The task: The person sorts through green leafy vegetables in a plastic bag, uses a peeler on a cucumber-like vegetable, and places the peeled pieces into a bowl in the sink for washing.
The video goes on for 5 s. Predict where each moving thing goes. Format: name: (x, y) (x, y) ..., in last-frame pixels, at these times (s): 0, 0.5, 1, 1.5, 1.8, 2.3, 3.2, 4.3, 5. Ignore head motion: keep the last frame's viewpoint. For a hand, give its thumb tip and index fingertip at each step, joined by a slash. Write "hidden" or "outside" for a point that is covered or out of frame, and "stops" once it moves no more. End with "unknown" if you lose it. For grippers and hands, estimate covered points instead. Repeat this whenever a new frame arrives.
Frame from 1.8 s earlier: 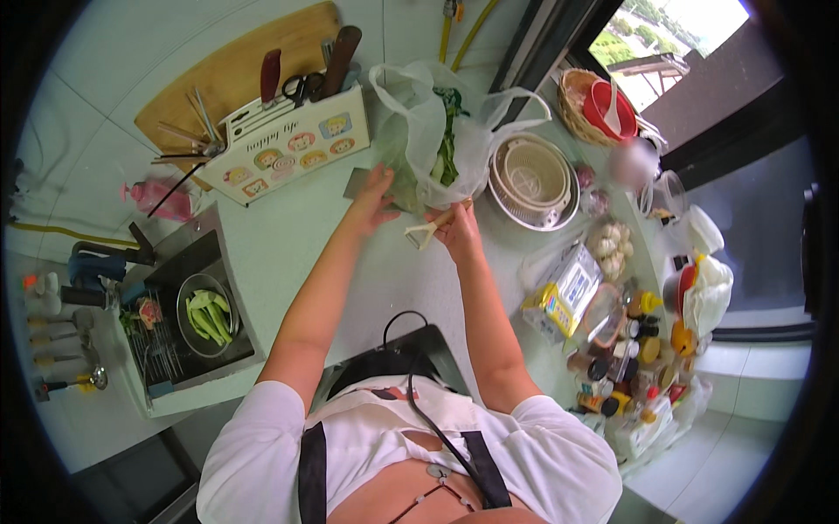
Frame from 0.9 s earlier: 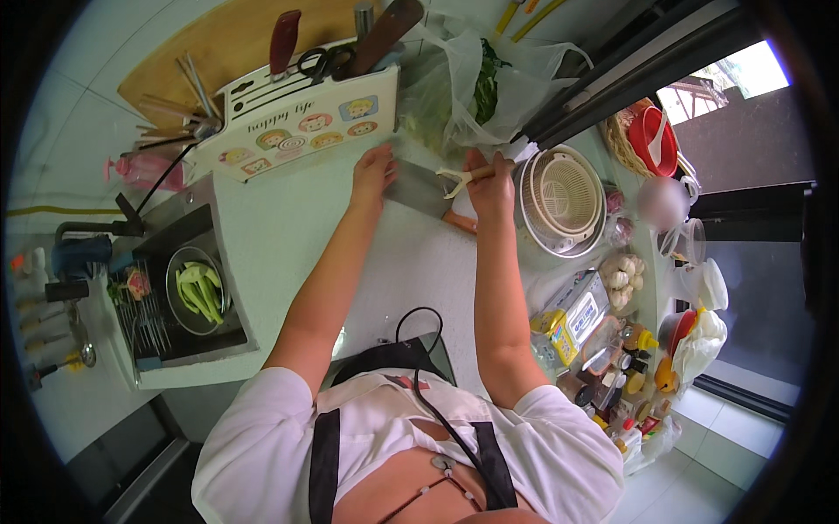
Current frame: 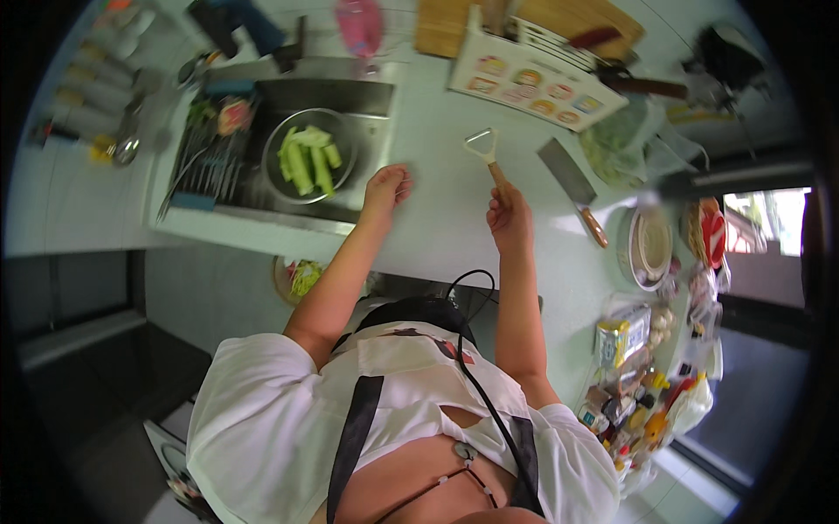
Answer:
white Y-shaped peeler with wooden handle: (492, 162) (360, 155) (330, 164) stops
left hand: (399, 172)/(405, 168) (276, 236)/(278, 228) (268, 281)/(271, 272) (246, 276)/(250, 264) (195, 326)/(197, 316) unknown
right hand: (513, 185)/(502, 180) (362, 166)/(363, 164) (376, 182)/(371, 177) (385, 222)/(379, 208) (305, 286)/(304, 270) (279, 340)/(279, 323) (293, 344)/(293, 330) (362, 263)/(361, 249) (365, 217)/(362, 204)

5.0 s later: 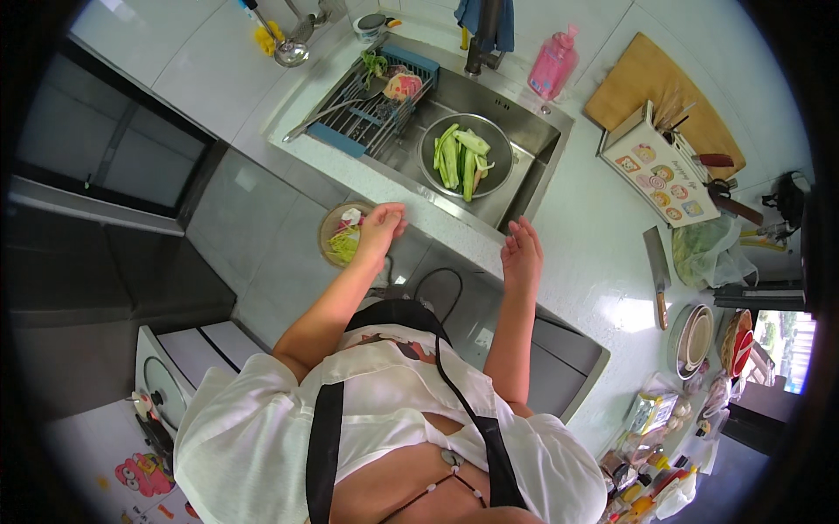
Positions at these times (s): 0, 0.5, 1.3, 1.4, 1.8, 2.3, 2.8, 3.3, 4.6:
white Y-shaped peeler with wooden handle: (480, 172) (480, 172) (480, 172) (480, 172) (480, 172) (480, 172) (479, 151) (480, 151) (491, 87)
metal bowl of peeled green vegetable pieces: (465, 156) (465, 156) (465, 156) (465, 156) (466, 153) (464, 155) (461, 133) (458, 127) (458, 127)
left hand: (398, 212)/(403, 208) (407, 145)/(412, 142) (419, 113)/(423, 112) (421, 112)/(425, 110) (424, 130)/(428, 128) (430, 153)/(427, 160) (428, 143)/(429, 142) (420, 135)/(425, 133) (431, 106)/(437, 105)
right hand: (524, 229)/(522, 217) (513, 136)/(515, 128) (511, 72)/(512, 69) (521, 88)/(523, 89) (503, 181)/(519, 177) (497, 196)/(507, 193) (481, 156)/(487, 164) (480, 160)/(489, 165) (495, 108)/(504, 104)

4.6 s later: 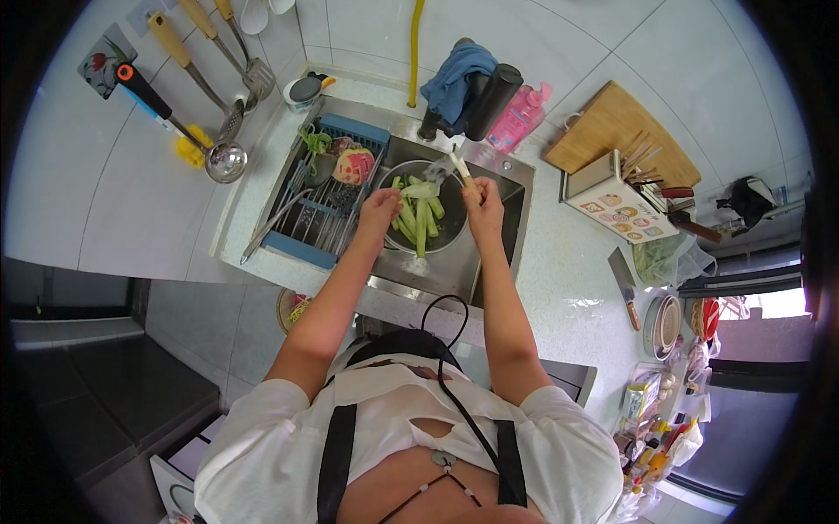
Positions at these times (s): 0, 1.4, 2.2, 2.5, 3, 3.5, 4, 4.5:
white Y-shaped peeler with wooden handle: (464, 173) (449, 149) (516, 204) (517, 209) (511, 204) (509, 201) (459, 169) (451, 168)
left hand: (395, 196)/(399, 190) (391, 194)/(394, 189) (459, 151)/(465, 164) (466, 151)/(456, 158) (468, 159)/(460, 168) (454, 154)/(448, 156) (403, 175)/(407, 175) (391, 185)/(395, 183)
right hand: (466, 190)/(473, 183) (457, 155)/(441, 169) (512, 220)/(501, 236) (511, 224)/(499, 237) (504, 217)/(491, 229) (505, 211)/(485, 218) (465, 170)/(442, 178) (462, 167)/(442, 176)

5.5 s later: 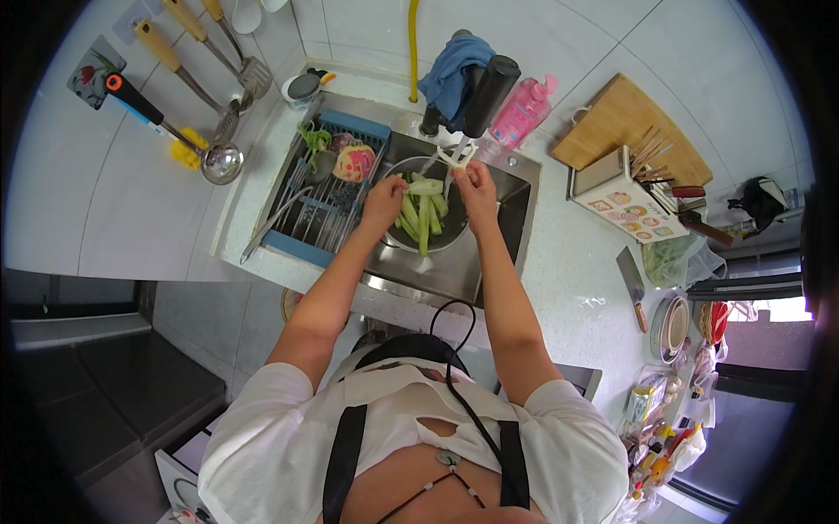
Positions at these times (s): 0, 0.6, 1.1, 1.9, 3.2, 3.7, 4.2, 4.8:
white Y-shaped peeler with wooden handle: (459, 165) (462, 166) (465, 176) (463, 171) (468, 174) (501, 186) (476, 181) (470, 169)
right hand: (458, 170)/(460, 164) (461, 169)/(455, 168) (472, 166)/(455, 174) (467, 159)/(454, 180) (469, 178)/(469, 180) (499, 191)/(498, 192) (465, 182)/(469, 185) (454, 164)/(455, 169)

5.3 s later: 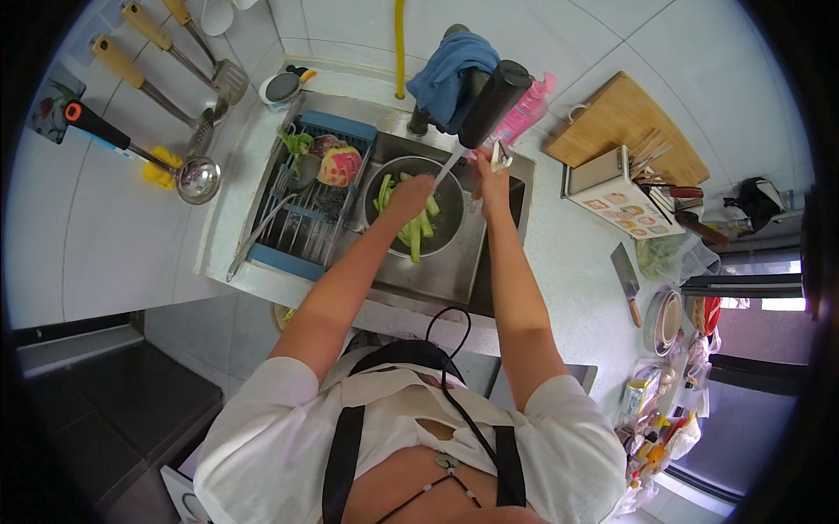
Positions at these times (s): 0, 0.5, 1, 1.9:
left hand: (431, 186)/(430, 181) (368, 218)/(367, 210) (376, 218)/(374, 210) (378, 223)/(376, 214)
right hand: (481, 154)/(475, 154) (475, 122)/(472, 125) (476, 123)/(471, 128) (493, 157)/(486, 160)

